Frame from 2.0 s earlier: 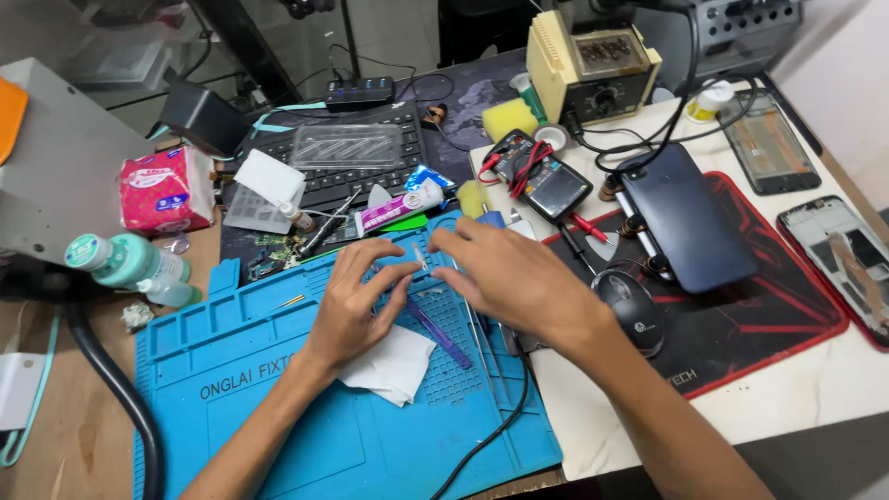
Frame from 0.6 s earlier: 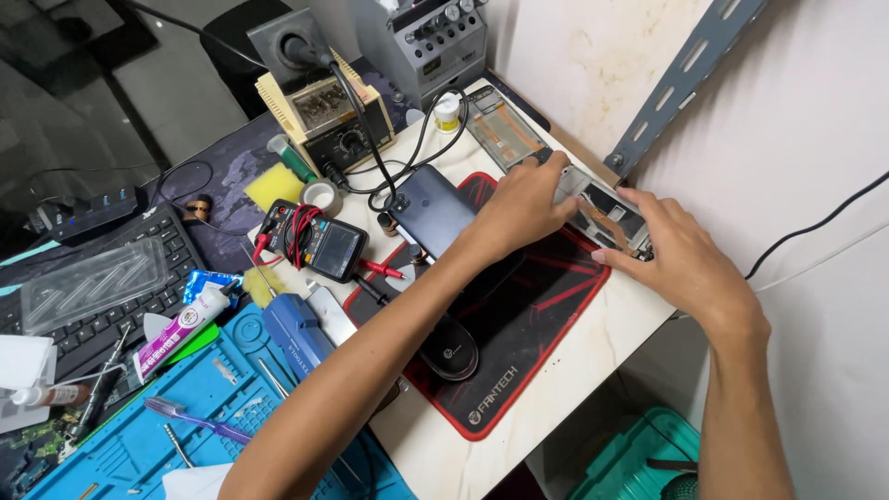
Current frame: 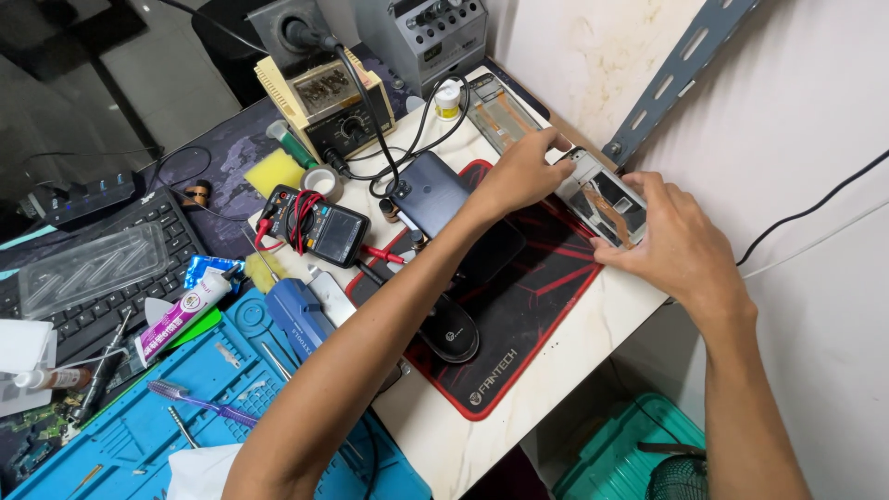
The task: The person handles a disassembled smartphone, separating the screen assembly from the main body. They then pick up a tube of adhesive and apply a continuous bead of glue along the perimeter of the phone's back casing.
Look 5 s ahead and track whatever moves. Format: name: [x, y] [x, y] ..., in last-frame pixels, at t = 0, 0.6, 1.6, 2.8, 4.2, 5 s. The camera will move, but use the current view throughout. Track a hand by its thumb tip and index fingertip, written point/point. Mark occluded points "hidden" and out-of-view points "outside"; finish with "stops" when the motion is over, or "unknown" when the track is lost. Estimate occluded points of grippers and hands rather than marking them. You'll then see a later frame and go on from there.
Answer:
silver phone frame with orange flex cable: [604, 201] [594, 197] [332, 309] outside outside outside
red phone back casing with battery: [571, 212] [562, 215] hidden outside outside outside
left hand: [571, 163]/[567, 152] [551, 155]/[553, 146] [321, 266]/[320, 208] outside outside outside
right hand: [598, 249]/[628, 184] [590, 247]/[627, 180] [377, 356]/[390, 251] outside/[53, 491] outside [56, 490]/[31, 495]

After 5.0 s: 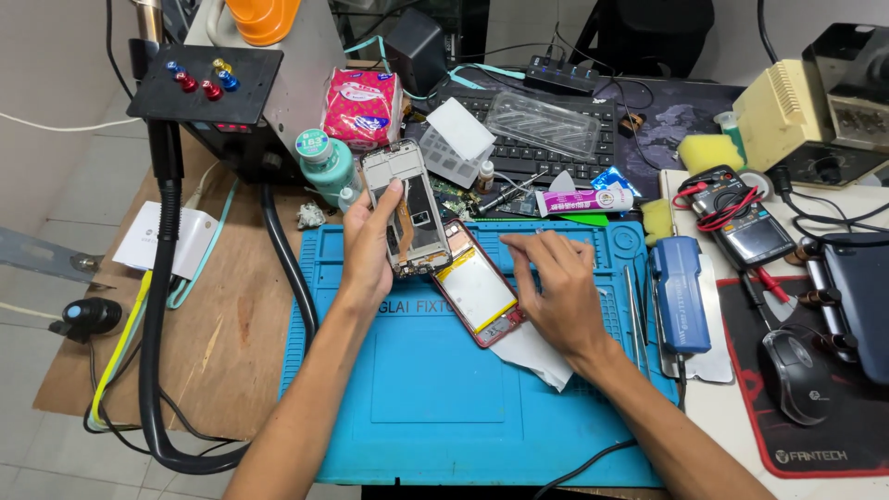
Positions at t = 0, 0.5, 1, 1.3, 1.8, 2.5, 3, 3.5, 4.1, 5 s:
left hand: [398, 177]/[399, 167] [403, 182]/[402, 171] [399, 180]/[402, 175] [400, 179]/[404, 171] [400, 183]/[402, 173] [401, 184]/[405, 177] [397, 183]/[400, 177] [394, 184]/[397, 180] [398, 181]/[401, 175] [414, 187]/[414, 172]
right hand: [515, 250]/[499, 240] [508, 249]/[495, 240] [486, 273]/[479, 266] [493, 263]/[486, 259] [493, 267]/[486, 261] [492, 276]/[483, 272] [493, 278]/[484, 274] [495, 273]/[487, 268] [493, 277]/[488, 273] [488, 279]/[480, 265]

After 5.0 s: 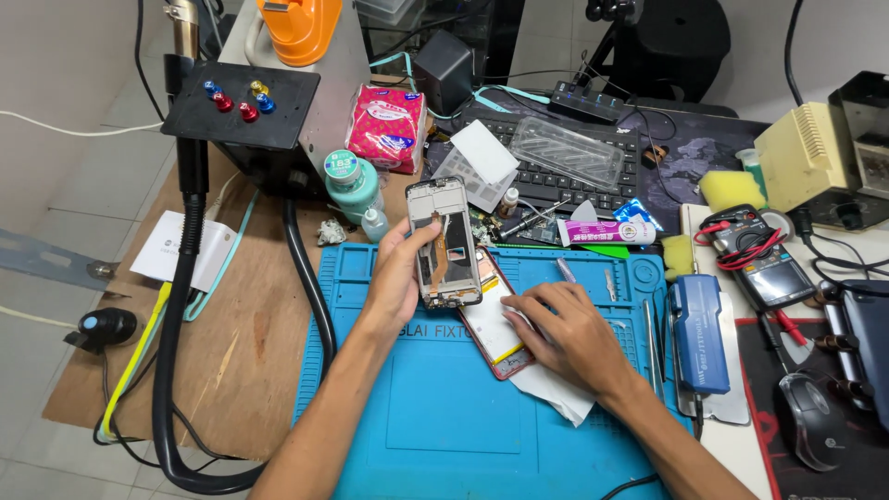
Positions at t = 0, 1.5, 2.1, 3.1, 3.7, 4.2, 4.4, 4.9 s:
silver phone frame with orange flex cable: [443, 243] [417, 237] stops
red phone back casing with battery: [495, 318] [495, 323] [494, 324] [494, 319] [494, 319] [476, 306] [480, 309] [503, 288]
left hand: [442, 220]/[440, 202] [415, 218]/[413, 194] [416, 219]/[412, 193] [411, 219]/[405, 193] [421, 215]/[420, 196] [415, 216]/[415, 195] [417, 216]/[413, 193] [418, 218]/[420, 200]
right hand: [512, 315]/[504, 301] [486, 281]/[480, 271] [491, 278]/[472, 271] [519, 277]/[508, 270] [502, 288]/[483, 276] [459, 344]/[487, 266] [473, 337]/[490, 264] [494, 322]/[519, 256]

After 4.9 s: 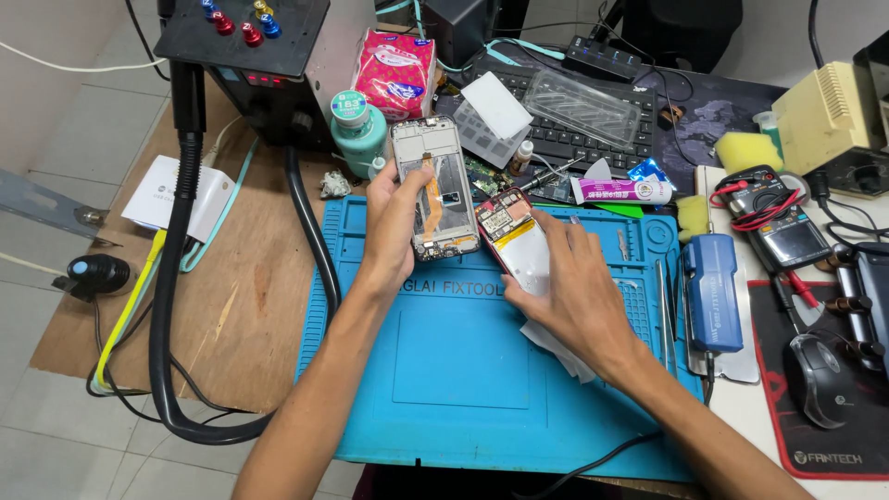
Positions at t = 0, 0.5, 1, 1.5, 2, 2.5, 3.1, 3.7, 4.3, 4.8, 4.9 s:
silver phone frame with orange flex cable: [435, 189] [438, 191] [434, 188] [454, 196] [468, 208] [483, 218] [451, 271] [454, 276] [449, 271] stops
left hand: [432, 166]/[434, 147] [435, 167]/[437, 149] [434, 166]/[432, 145] [458, 176]/[454, 155] [468, 186]/[466, 166] [474, 182]/[479, 177] [459, 185]/[451, 203] [465, 187]/[445, 200] [502, 201]/[491, 205] [664, 297]/[658, 283] [670, 305]/[712, 294]
right hand: [508, 278]/[536, 209] [508, 280]/[539, 212] [506, 284]/[531, 214] [507, 287]/[528, 219] [502, 283]/[547, 206] [506, 283]/[505, 259] [479, 325]/[484, 314] [479, 329]/[480, 310] [600, 256]/[602, 228] [777, 328]/[777, 295] [764, 326]/[780, 295]

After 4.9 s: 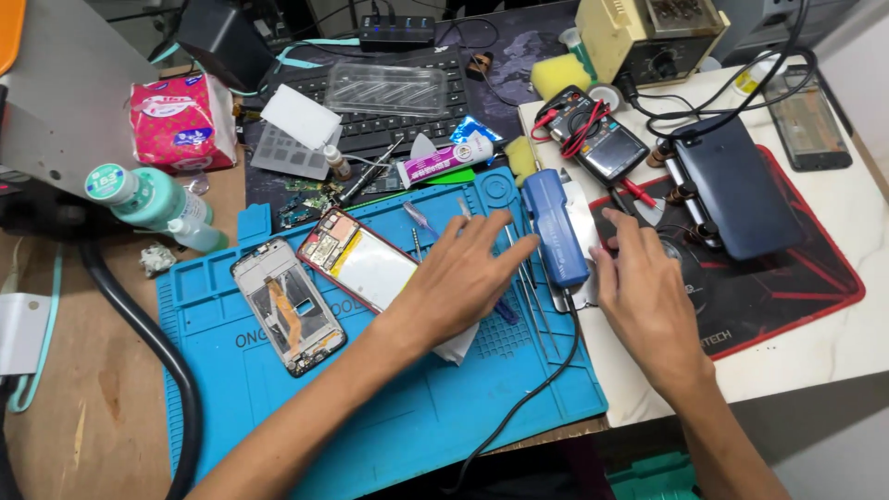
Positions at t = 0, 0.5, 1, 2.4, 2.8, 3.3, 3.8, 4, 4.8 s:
gray phone screen panel: [583, 236] [586, 240] [603, 249] [607, 212] [499, 240] [371, 215] [354, 256] [354, 261] [387, 280]
blue electric rotary tool: [554, 229] [551, 229] [564, 229] [567, 247] stops
left hand: [504, 263]/[534, 240] [528, 249]/[587, 234] [540, 253]/[590, 233] [549, 237]/[568, 224] [481, 244]/[463, 247] [358, 232]/[351, 230] [257, 202]/[251, 240] [286, 211]/[294, 228] [418, 180]/[419, 173]
right hand: [597, 250]/[604, 213] [590, 247]/[602, 205] [618, 237]/[612, 219] [646, 203]/[637, 174] [532, 232]/[526, 202] [412, 192]/[397, 171] [394, 224]/[366, 211] [391, 229]/[366, 215] [439, 177]/[431, 160]

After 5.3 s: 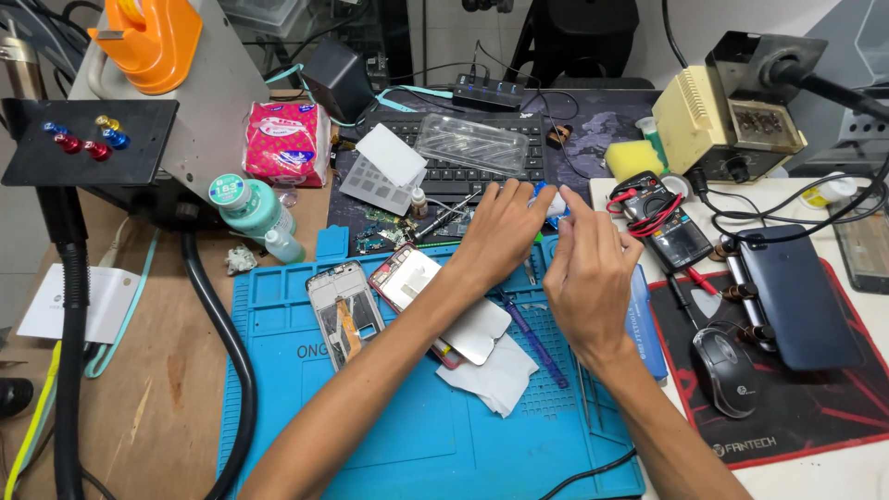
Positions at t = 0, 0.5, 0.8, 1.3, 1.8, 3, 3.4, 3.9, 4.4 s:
purple and white adhesive tube: [551, 206] [476, 260] [496, 282] [526, 297] [520, 301] [520, 305] [524, 302] [513, 320] [515, 320]
left hand: [531, 210]/[549, 188] [457, 241]/[449, 195] [465, 266]/[465, 231] [448, 260]/[462, 265] [446, 250]/[447, 293] [452, 263]/[452, 285] [448, 260]/[450, 294] [449, 260]/[433, 315] [452, 266]/[457, 276]
right hand: [565, 221]/[560, 191] [465, 348]/[486, 249] [470, 299]/[477, 253] [517, 292]/[507, 265] [505, 300]/[499, 275] [502, 305]/[496, 286] [513, 298]/[502, 286] [473, 329]/[482, 290] [479, 317]/[483, 286]

